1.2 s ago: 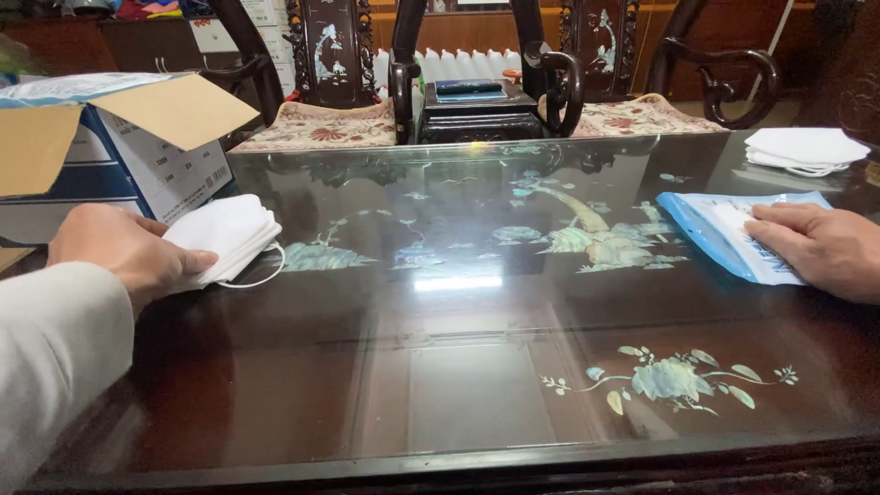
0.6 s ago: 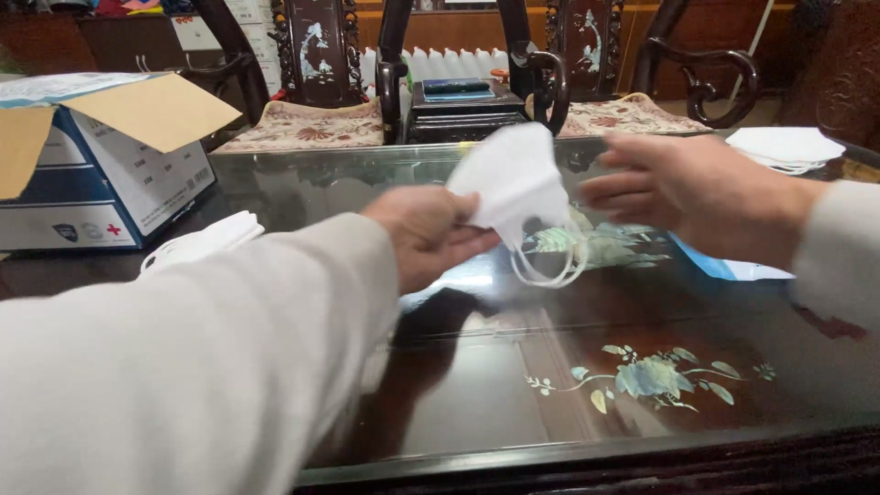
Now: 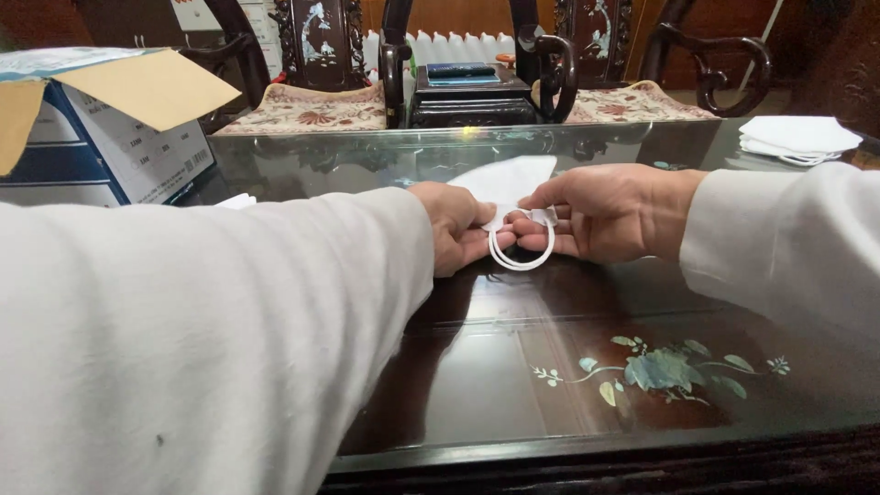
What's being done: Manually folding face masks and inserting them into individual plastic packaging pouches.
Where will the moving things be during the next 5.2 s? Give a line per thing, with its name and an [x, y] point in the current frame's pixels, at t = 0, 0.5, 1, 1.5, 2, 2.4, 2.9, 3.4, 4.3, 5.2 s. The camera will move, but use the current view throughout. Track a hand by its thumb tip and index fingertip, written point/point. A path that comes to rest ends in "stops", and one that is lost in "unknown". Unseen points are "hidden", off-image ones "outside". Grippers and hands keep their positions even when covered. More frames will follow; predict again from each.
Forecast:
white folded face mask: [506, 186] [517, 177] [499, 220] [500, 215] [557, 204] [525, 225] hidden hidden hidden hidden
blue and white plastic mask pouch: [751, 241] [751, 241] [751, 241] [741, 227] [621, 231] [592, 233] [573, 247] [575, 246] [698, 223] [746, 228]
left hand: [494, 206]/[483, 220] [491, 215]/[481, 218] [482, 190]/[475, 214] [487, 216]/[490, 208] [538, 199]/[533, 195] [508, 252]/[494, 227] [538, 186]/[517, 216] [538, 249]/[533, 225] [351, 201]/[410, 214] [193, 260]/[158, 261]
right hand: [526, 209]/[519, 217] [533, 207]/[522, 215] [526, 210]/[535, 209] [706, 224]/[732, 230] [600, 182]/[599, 209] [558, 205]/[552, 228] [561, 198]/[566, 227] [563, 197]/[555, 189] [692, 214]/[704, 247] [744, 212]/[749, 203]

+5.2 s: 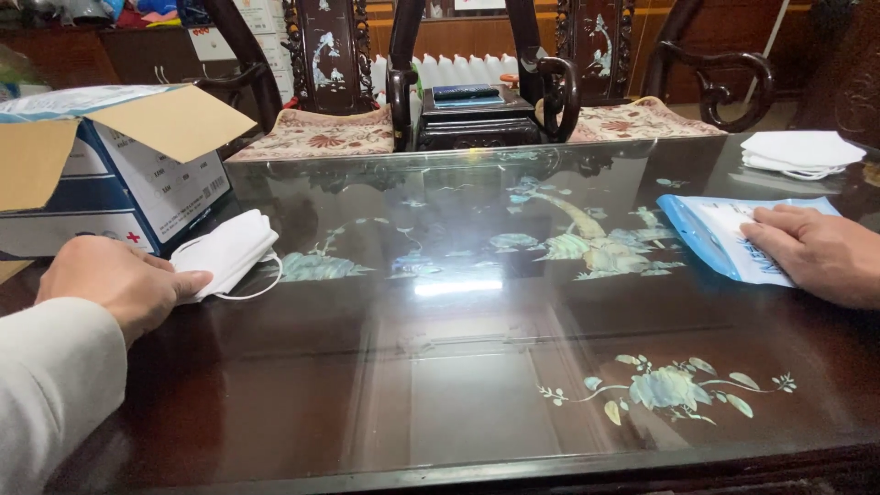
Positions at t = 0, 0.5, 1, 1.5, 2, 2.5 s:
white folded face mask: [224, 249] [226, 242] [387, 111] [517, 211] [509, 200] [510, 230]
left hand: [211, 281]/[177, 282] [210, 280]/[174, 276] [342, 126]/[335, 121] [502, 224]/[499, 237] [496, 232]/[494, 240] [485, 221]/[491, 210]
right hand: [746, 226]/[753, 216] [747, 227]/[753, 218] [679, 130]/[685, 148] [526, 211]/[531, 225] [526, 229]/[525, 232] [530, 228]/[529, 229]

